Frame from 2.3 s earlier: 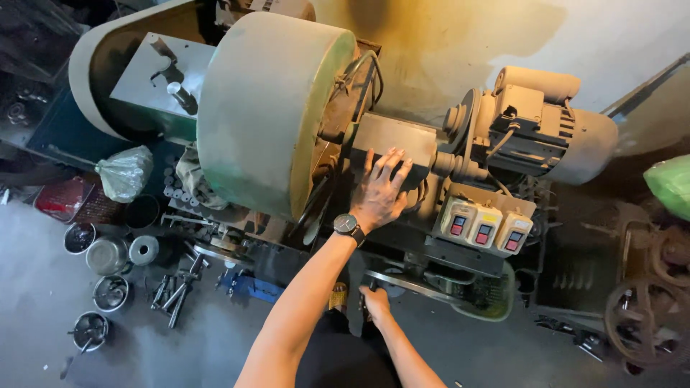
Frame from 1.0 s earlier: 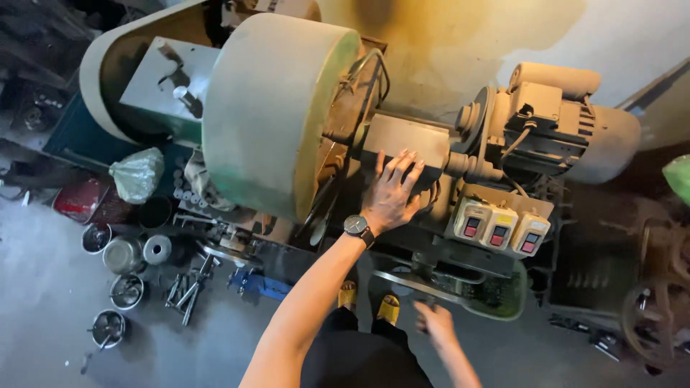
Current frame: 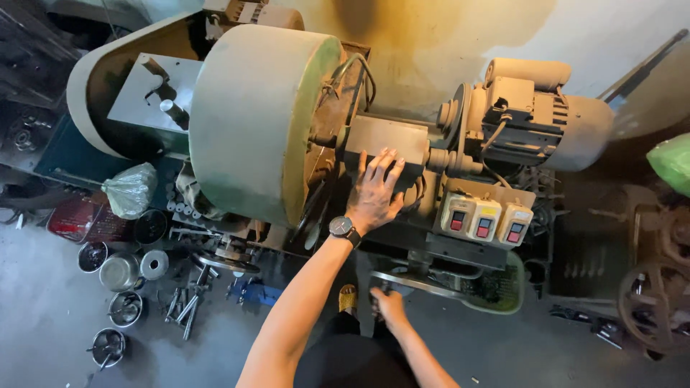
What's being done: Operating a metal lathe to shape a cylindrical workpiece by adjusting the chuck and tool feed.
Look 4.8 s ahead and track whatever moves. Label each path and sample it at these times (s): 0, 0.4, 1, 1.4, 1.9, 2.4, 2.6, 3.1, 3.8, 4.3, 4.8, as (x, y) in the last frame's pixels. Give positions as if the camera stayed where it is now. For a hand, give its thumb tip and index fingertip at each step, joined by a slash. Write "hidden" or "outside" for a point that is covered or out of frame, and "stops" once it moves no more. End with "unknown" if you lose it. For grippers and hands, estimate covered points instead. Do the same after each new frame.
large metal handwheel with black handle: (418, 285) (410, 284) (415, 282) (411, 281) (417, 283) (417, 283) (417, 283) (417, 283) (402, 291) (406, 287) (416, 285)
small metal handwheel: (225, 263) (225, 263) (225, 263) (225, 263) (225, 263) (236, 261) (242, 260) (242, 263) (216, 268) stops
left hand: (400, 198)/(402, 160) (403, 199)/(402, 160) (394, 195)/(391, 156) (399, 196)/(396, 158) (276, 284)/(280, 287) (230, 250)/(212, 258) (235, 251)/(218, 256) (220, 246)/(215, 265) (389, 208)/(390, 172) (398, 201)/(399, 157) (393, 198)/(395, 158)
right hand: (371, 290)/(374, 298) (441, 304)/(445, 315) (361, 286)/(364, 297) (438, 302)/(435, 305) (438, 315)/(438, 312) (285, 277)/(280, 254) (284, 281)/(279, 256) (289, 284)/(288, 265) (441, 309)/(443, 312) (435, 309)/(435, 322) (363, 287)/(364, 295)

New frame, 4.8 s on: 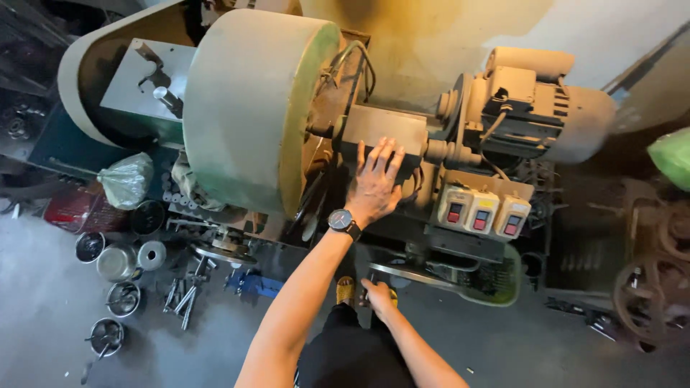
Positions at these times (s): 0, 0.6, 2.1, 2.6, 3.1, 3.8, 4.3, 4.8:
large metal handwheel with black handle: (416, 277) (407, 275) (413, 278) (403, 274) (409, 275) (407, 278) (408, 276) (395, 271)
left hand: (398, 189)/(401, 148) (397, 194)/(401, 149) (394, 193)/(399, 149) (390, 189)/(392, 148) (391, 193)/(393, 149) (394, 194)/(397, 151) (392, 194)/(396, 152) (374, 185)/(377, 145)
right hand: (363, 279)/(364, 286) (439, 299)/(441, 308) (367, 282)/(367, 288) (426, 297)/(429, 302) (403, 292)/(403, 300) (432, 300)/(437, 309) (394, 290)/(393, 301) (383, 286)/(381, 293)

